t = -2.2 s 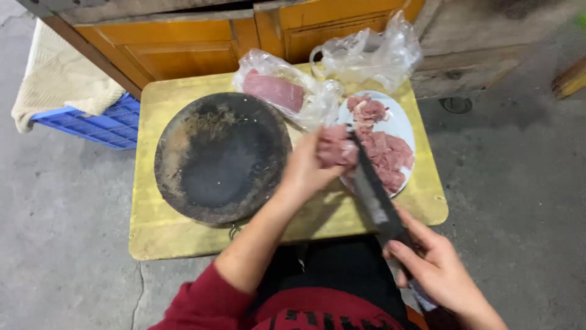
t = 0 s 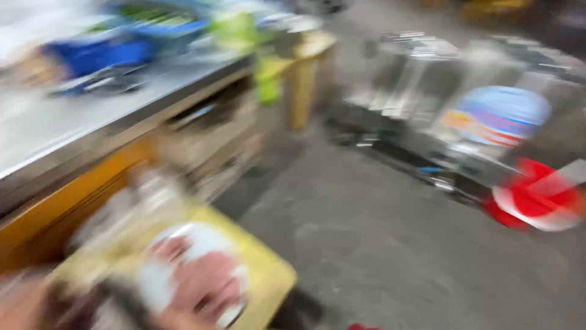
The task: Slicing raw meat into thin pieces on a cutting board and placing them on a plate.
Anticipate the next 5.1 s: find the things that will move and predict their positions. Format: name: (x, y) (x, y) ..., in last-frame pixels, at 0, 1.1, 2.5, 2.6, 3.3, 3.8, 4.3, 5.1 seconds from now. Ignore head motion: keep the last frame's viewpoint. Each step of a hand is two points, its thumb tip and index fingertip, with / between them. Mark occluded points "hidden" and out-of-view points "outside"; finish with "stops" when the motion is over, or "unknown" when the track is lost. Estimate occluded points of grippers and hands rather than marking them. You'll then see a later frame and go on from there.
dark cleaver knife: hidden (226, 237) (234, 231) (241, 226) (173, 270) (165, 276) (192, 246) (180, 272)
block of raw pink meat: hidden (171, 209) (122, 280) (124, 273) (115, 287) (121, 283) (119, 292) (85, 306)
left hand: (188, 243)/(203, 235) (151, 213)/(154, 200) (132, 309)/(96, 272) (125, 293)/(98, 277) (123, 301)/(99, 281) (147, 295)/(116, 269) (113, 291)/(113, 268) (130, 300)/(103, 271)

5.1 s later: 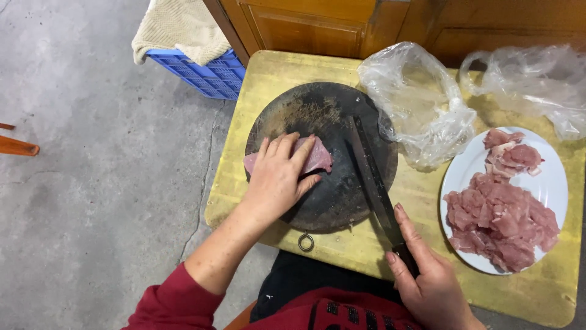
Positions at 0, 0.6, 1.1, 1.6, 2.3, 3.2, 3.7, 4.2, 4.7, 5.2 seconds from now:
dark cleaver knife: (376, 186) (369, 186) (356, 201) (337, 175) (350, 188) (359, 193) (341, 177) (344, 183) (353, 199) (350, 196)
block of raw pink meat: (289, 159) (301, 172) (299, 171) (297, 171) stops
left hand: (318, 176)/(311, 137) (341, 182)/(337, 162) (341, 176)/(336, 169) (340, 176)/(336, 168) (340, 172)/(335, 168) (338, 173)/(333, 169) (341, 172)/(330, 170) (337, 169)/(331, 171) stops
right hand: (390, 259)/(400, 211) (395, 258)/(395, 216) (394, 273)/(383, 236) (366, 241)/(358, 201) (380, 259)/(371, 217) (393, 263)/(383, 222) (369, 251)/(360, 206) (370, 254)/(362, 205) (381, 268)/(372, 222) (379, 269)/(371, 221)

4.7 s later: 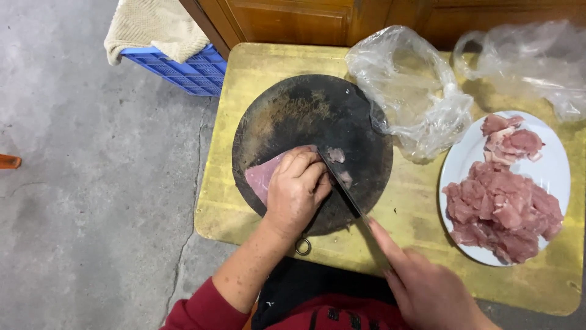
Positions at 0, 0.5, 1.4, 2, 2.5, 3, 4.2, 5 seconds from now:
dark cleaver knife: (349, 197) (345, 195) (341, 193) (363, 179) (339, 192) (328, 178) (341, 176) (319, 167)
left hand: (326, 166)/(322, 168) (327, 169)/(320, 172) (323, 168)/(320, 170) (328, 182)/(328, 173) (326, 178)/(318, 174) (321, 175)/(317, 172) (315, 172)/(315, 170) (315, 170)/(312, 170)
right hand: (382, 268)/(370, 220) (380, 270)/(368, 221) (373, 266)/(363, 216) (394, 259)/(386, 215) (377, 264)/(358, 222) (355, 247)/(340, 197) (372, 252)/(359, 201) (344, 231)/(328, 182)

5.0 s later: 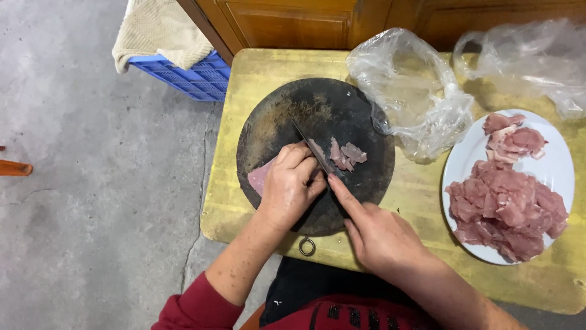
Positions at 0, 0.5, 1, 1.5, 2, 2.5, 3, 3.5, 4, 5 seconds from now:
dark cleaver knife: (322, 165) (326, 168) (342, 185) (326, 171) (328, 176) (332, 185) (329, 183) (320, 167) (319, 164) (330, 187)
right hand: (348, 228)/(332, 180) (351, 231)/(334, 182) (382, 260)/(366, 212) (351, 239)/(336, 188) (355, 243)/(338, 193) (358, 248)/(343, 197) (358, 253)/(342, 201) (346, 228)/(330, 179) (344, 226)/(327, 176) (359, 254)/(342, 202)

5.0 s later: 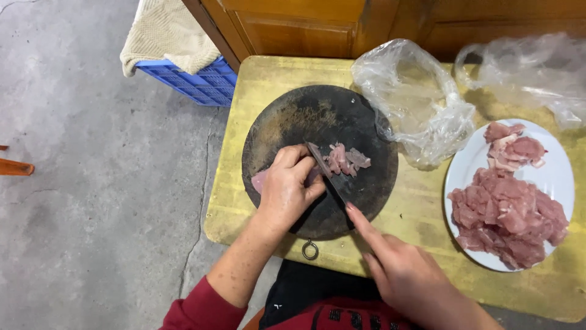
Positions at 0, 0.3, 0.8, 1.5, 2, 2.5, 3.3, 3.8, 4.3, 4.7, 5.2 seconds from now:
dark cleaver knife: (334, 188) (323, 170) (325, 171) (330, 179) (328, 176) (325, 172) hidden hidden (352, 169) (361, 162) (339, 183)
block of raw pink meat: (283, 175) (283, 176) (283, 177) (283, 176) (282, 174) (284, 176) hidden hidden (298, 152) (309, 171) (292, 178)
right hand: (361, 254)/(345, 202) (350, 229)/(332, 180) (347, 227)/(331, 180) (357, 245)/(342, 195) (359, 246)/(341, 196) (350, 232)/(332, 183) (399, 252)/(388, 189) unknown

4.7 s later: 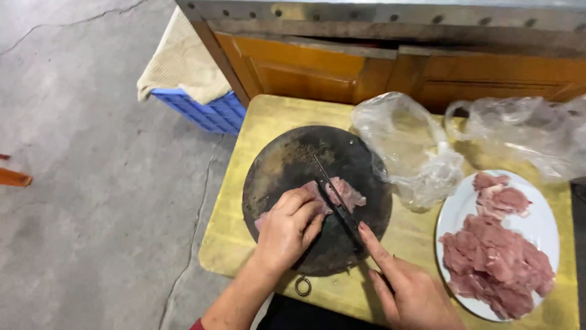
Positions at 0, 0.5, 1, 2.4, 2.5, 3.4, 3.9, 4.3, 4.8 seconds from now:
dark cleaver knife: (342, 202) (322, 220) (318, 214) (309, 206) (319, 216) (313, 211) (308, 201) (328, 214) (308, 206)
block of raw pink meat: (293, 209) (277, 215) (276, 216) (278, 217) (279, 217) (278, 216) (279, 216) (283, 212) (279, 217)
left hand: (322, 213)/(319, 205) (309, 206)/(305, 200) (307, 212)/(302, 202) (303, 213)/(302, 204) (305, 212)/(303, 203) (304, 214)/(302, 207) (304, 214)/(304, 204) (304, 211)/(303, 205) (304, 214)/(300, 209)
right hand: (370, 277)/(363, 232) (367, 296)/(343, 252) (358, 285)/(333, 237) (338, 263)/(318, 215) (348, 282)/(330, 230) (342, 272)/(324, 223) (334, 255)/(315, 210) (354, 279)/(340, 228) (336, 268)/(319, 219)

